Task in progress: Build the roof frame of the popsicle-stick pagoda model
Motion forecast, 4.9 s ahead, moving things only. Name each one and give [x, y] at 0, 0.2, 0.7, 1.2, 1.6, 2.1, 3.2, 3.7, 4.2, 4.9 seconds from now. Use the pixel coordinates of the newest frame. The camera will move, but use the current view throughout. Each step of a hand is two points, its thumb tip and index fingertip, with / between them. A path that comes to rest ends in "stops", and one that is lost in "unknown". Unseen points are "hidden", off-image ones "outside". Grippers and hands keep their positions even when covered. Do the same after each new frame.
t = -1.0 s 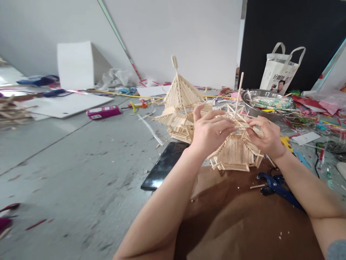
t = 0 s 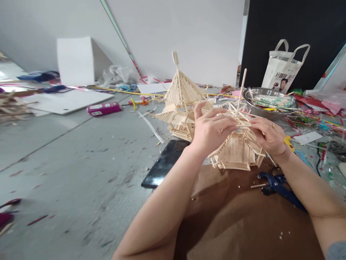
right hand: [252, 130]/[249, 130] [252, 129]/[249, 129] [252, 130]/[250, 129] [249, 133]/[253, 121] [251, 130]/[252, 121] [249, 131]/[249, 126] [250, 130]/[247, 127] [250, 130]/[247, 128] [251, 129]/[249, 125] [252, 130]/[249, 128]

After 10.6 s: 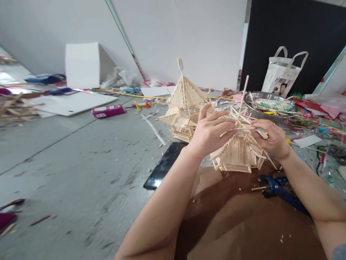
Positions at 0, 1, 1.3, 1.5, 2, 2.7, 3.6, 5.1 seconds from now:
yellow hot glue gun: [288, 142] [282, 142] [289, 140] [305, 130] [300, 127] [297, 129] [298, 129] [298, 133]
short thin wooden stick: [243, 129] [244, 130] [231, 119] [212, 106] [243, 128] stops
left hand: [236, 130]/[235, 131] [238, 130]/[241, 122] [229, 122]/[234, 119] [217, 111]/[224, 114] [237, 131]/[239, 129] [239, 130]/[240, 130] [239, 130]/[239, 130] [238, 133]/[239, 125]
right hand: [252, 133]/[251, 128] [284, 145]/[289, 145] [290, 145]/[290, 146] [299, 139]/[300, 140] [293, 142]/[292, 142] [288, 142]/[291, 143] [289, 143]/[293, 146] [288, 147]/[290, 148]

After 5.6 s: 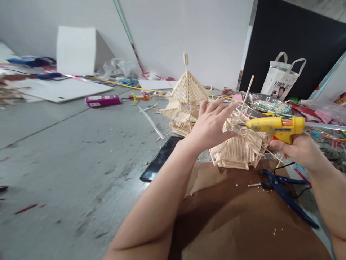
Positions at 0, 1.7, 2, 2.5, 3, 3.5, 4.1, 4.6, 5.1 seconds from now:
yellow hot glue gun: [278, 128] [281, 121] [298, 128] [284, 145] [286, 145] [291, 145] stops
short thin wooden stick: [240, 128] [238, 130] [238, 130] [251, 128] [252, 128] [249, 128] stops
left hand: [234, 133]/[238, 106] [231, 133]/[236, 105] [233, 132]/[237, 110] [245, 129]/[248, 126] [243, 127]/[246, 126] [241, 126]/[243, 127] [244, 126]/[242, 127] stops
right hand: [269, 141]/[270, 144] [273, 133]/[273, 135] [291, 131]/[291, 135] [280, 144]/[286, 153] [261, 130]/[262, 125] [256, 129]/[257, 125] stops

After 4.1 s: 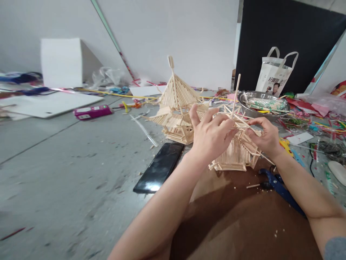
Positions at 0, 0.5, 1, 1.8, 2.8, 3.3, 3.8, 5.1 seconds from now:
right hand: [249, 129]/[250, 126] [248, 129]/[249, 127] [247, 129]/[249, 127] [247, 129]/[249, 128] [249, 130]/[250, 127] [285, 138]/[285, 137] [277, 142]/[276, 140] [247, 130]/[245, 128]

